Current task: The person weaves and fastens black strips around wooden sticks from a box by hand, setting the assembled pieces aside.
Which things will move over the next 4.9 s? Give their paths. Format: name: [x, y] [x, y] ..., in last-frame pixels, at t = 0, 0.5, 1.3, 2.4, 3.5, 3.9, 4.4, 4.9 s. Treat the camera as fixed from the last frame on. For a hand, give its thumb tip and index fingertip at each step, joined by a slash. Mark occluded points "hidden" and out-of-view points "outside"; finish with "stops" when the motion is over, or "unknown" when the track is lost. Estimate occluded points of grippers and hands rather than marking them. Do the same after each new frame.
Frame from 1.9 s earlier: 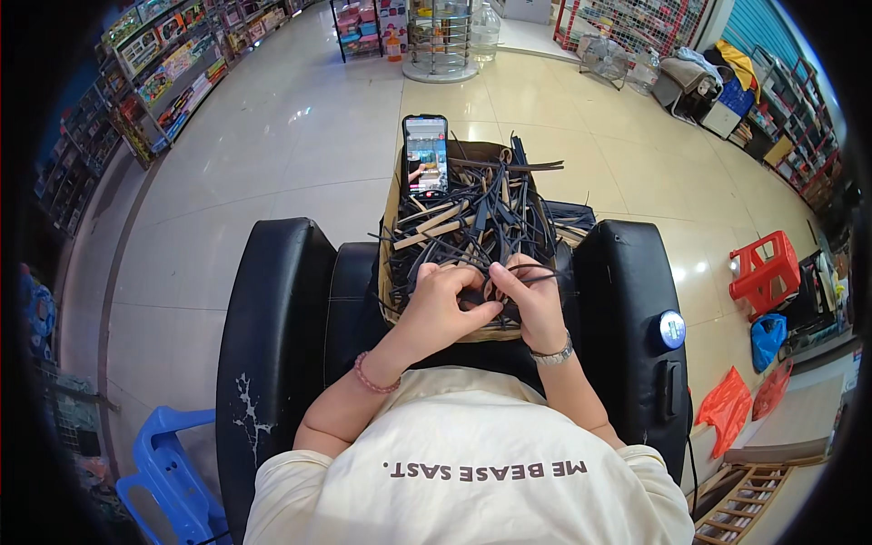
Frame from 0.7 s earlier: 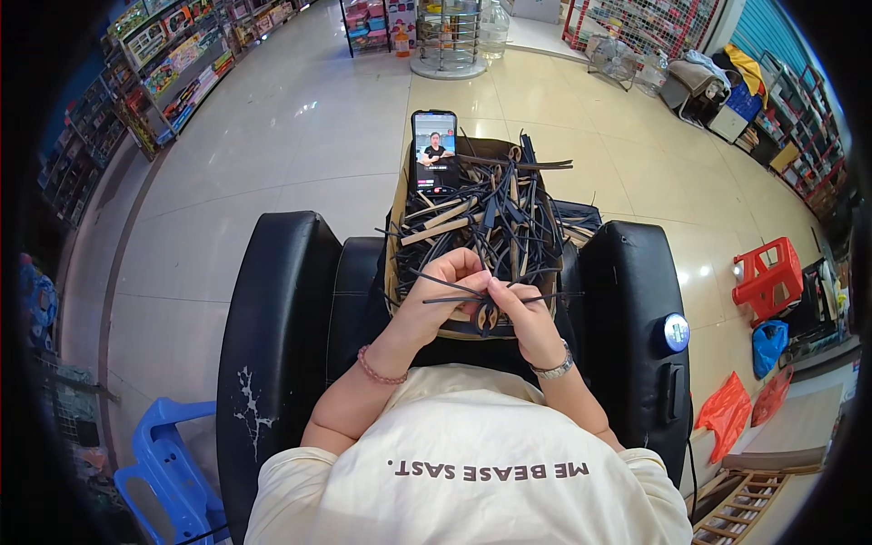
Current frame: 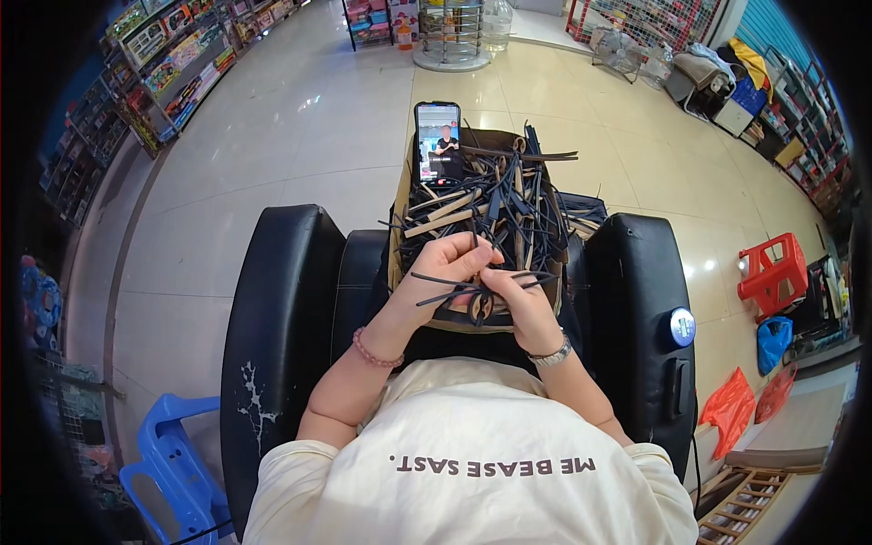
thin black strip: hidden hidden hidden [497, 288] [481, 265] [481, 260] [486, 254] [498, 246]
left hand: [490, 249]/[492, 262] [485, 241]/[490, 248] [201, 321]/[197, 323] [489, 296]/[489, 288] [477, 229]/[473, 241] [481, 260]/[488, 263] [481, 261]/[476, 259] [493, 243]/[486, 250]
right hand: [484, 272]/[465, 289] [483, 284]/[471, 301] [578, 252]/[558, 229] [562, 255]/[554, 237] [486, 276]/[477, 283] [485, 275]/[473, 280] [498, 268]/[496, 256] [503, 244]/[508, 246]

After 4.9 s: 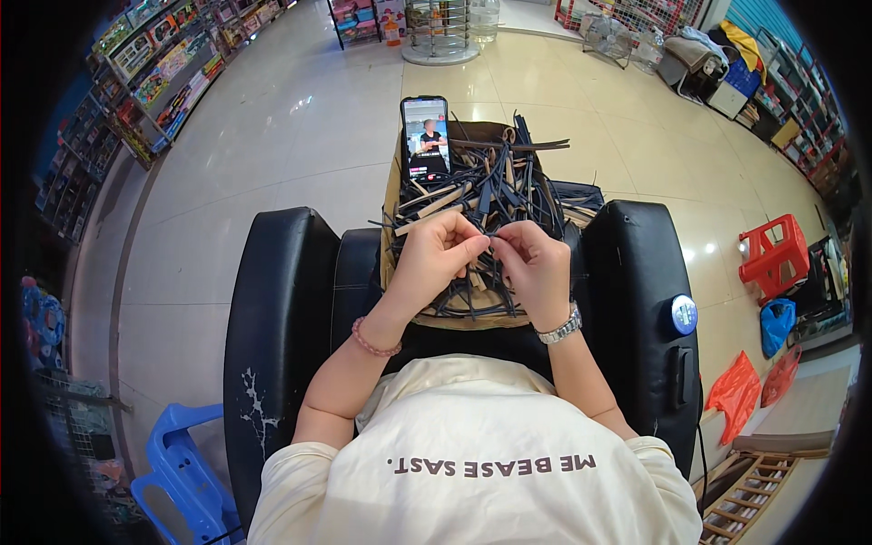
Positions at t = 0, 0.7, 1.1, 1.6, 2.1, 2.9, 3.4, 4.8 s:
thin black strip: [490, 240] [494, 244] [486, 235] [472, 240] hidden hidden [510, 275] hidden
knotted black and tan strip bundle: [510, 143] [510, 143] [510, 143] [510, 143] [510, 143] [510, 143] [510, 143] [526, 254]
left hand: [485, 238]/[478, 245] [489, 238]/[488, 240] [482, 232]/[483, 231] [468, 204]/[476, 201] [500, 245]/[501, 250] [503, 305]/[501, 312] [507, 289]/[504, 288] [506, 244]/[504, 244]
right hand: [496, 238]/[500, 240] [500, 227]/[497, 229] [491, 232]/[483, 226] [472, 265]/[452, 274] [499, 237]/[489, 214] [501, 311]/[475, 287] [516, 282]/[515, 258] [544, 259]/[521, 254]

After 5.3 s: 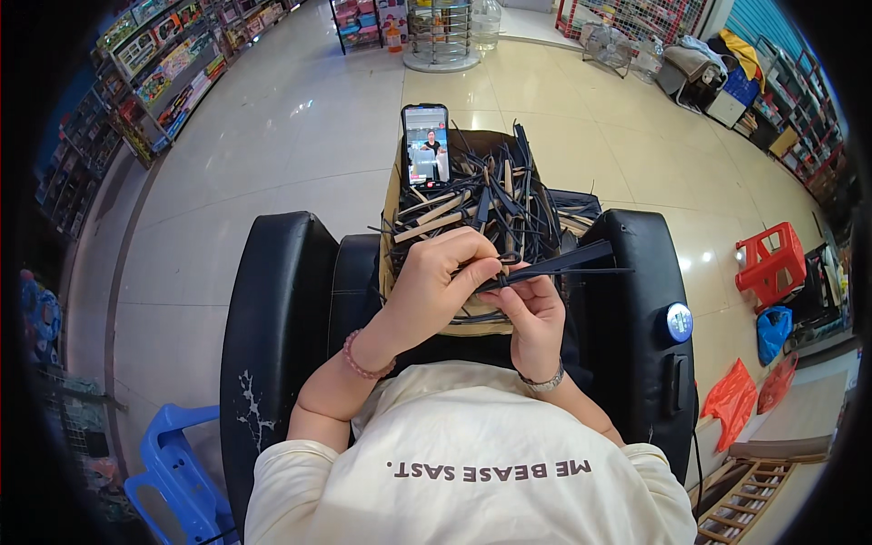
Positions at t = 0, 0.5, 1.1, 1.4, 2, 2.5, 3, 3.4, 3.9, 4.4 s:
thin black strip: [505, 260] [510, 273] [492, 279] [497, 272] [506, 266] [511, 269] [477, 258] [491, 271] [495, 275] [499, 280]
knotted black and tan strip bundle: [505, 277] [504, 284] [508, 281] [507, 280] [508, 273] [515, 278] [495, 289] [503, 290] [492, 291] [501, 294]
left hand: [495, 264]/[489, 262] [496, 278]/[491, 273] [481, 286]/[473, 291] [492, 282]/[486, 285] [496, 272]/[504, 288] [497, 281]/[507, 280] [488, 264]/[488, 265] [500, 277]/[491, 270] [489, 292]/[477, 288] [499, 296]/[492, 282]
right hand: [504, 290]/[507, 265] [502, 298]/[510, 271] [508, 296]/[517, 270] [502, 296]/[515, 278] [512, 286]/[505, 263] [513, 281]/[507, 264] [499, 292]/[489, 288] [499, 287]/[495, 278] [489, 295]/[485, 287] [498, 296]/[497, 289]

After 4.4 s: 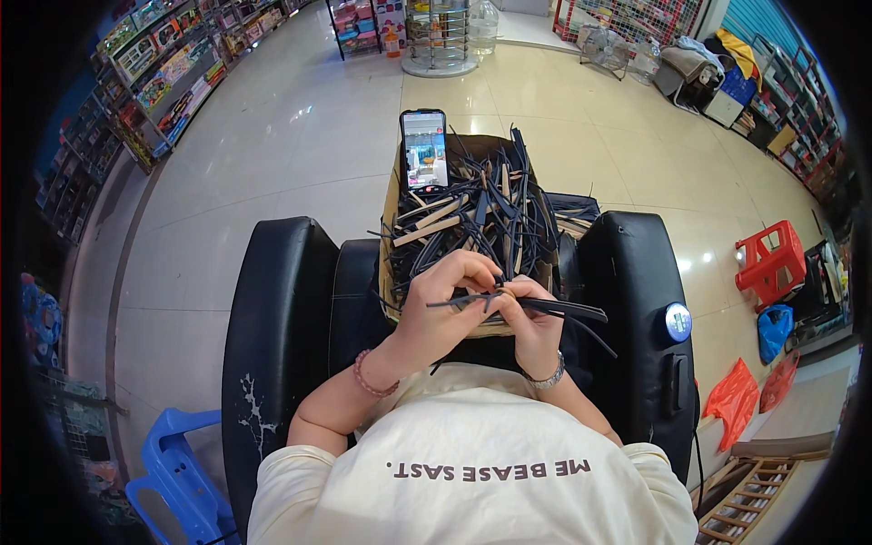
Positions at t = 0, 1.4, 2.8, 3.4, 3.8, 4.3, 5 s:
thin black strip: [497, 282] [479, 292] [476, 296] [463, 282] [485, 290] [488, 292] [492, 295]
knotted black and tan strip bundle: [499, 296] [485, 316] [485, 315] [483, 311] [489, 306] stops
left hand: [497, 298]/[489, 285] [456, 266]/[449, 251] [475, 296]/[487, 308] [446, 248]/[450, 243] [470, 294]/[482, 270] [479, 303]/[501, 279] [484, 295]/[494, 275]
right hand: [496, 299]/[495, 291] [479, 320]/[480, 318] [487, 318]/[479, 315] [483, 313]/[472, 305] [492, 304]/[478, 299] [495, 300]/[486, 300] [492, 300]/[485, 295]

